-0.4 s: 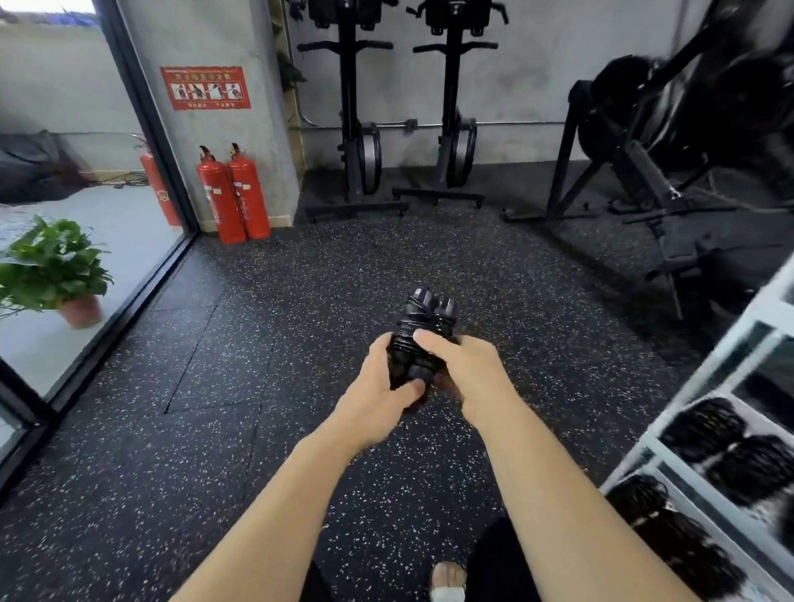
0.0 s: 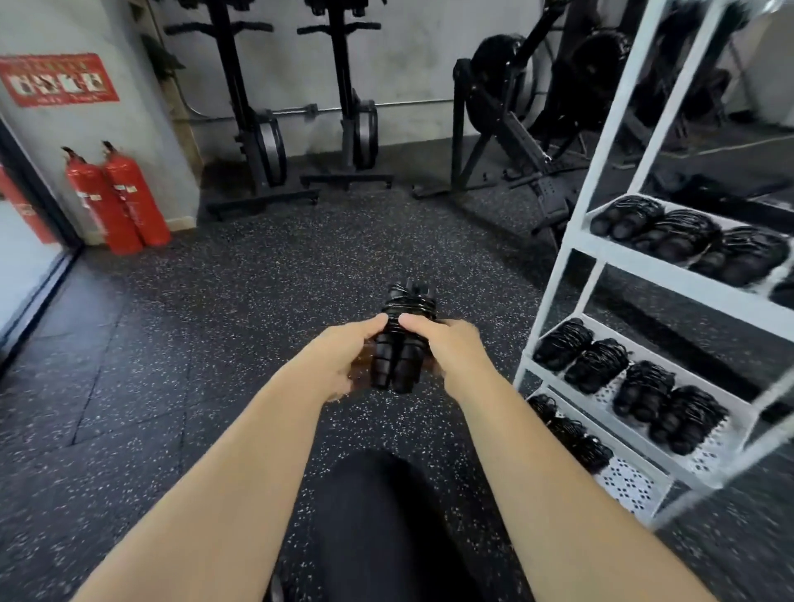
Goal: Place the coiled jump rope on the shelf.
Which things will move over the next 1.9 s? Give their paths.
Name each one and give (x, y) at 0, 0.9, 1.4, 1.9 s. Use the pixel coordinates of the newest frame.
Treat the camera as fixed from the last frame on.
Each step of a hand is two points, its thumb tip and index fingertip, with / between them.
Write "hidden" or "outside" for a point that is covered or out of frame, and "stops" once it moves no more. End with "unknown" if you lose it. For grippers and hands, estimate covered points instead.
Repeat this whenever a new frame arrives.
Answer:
coiled black jump rope: (403, 338) (536, 431) (609, 483) (616, 489)
left hand: (388, 322)/(394, 340) (513, 425)/(522, 417) (529, 442)/(532, 426) (517, 447)/(524, 429)
right hand: (399, 320)/(406, 324) (539, 421)/(545, 433) (613, 470)/(623, 490) (628, 494)/(633, 496)

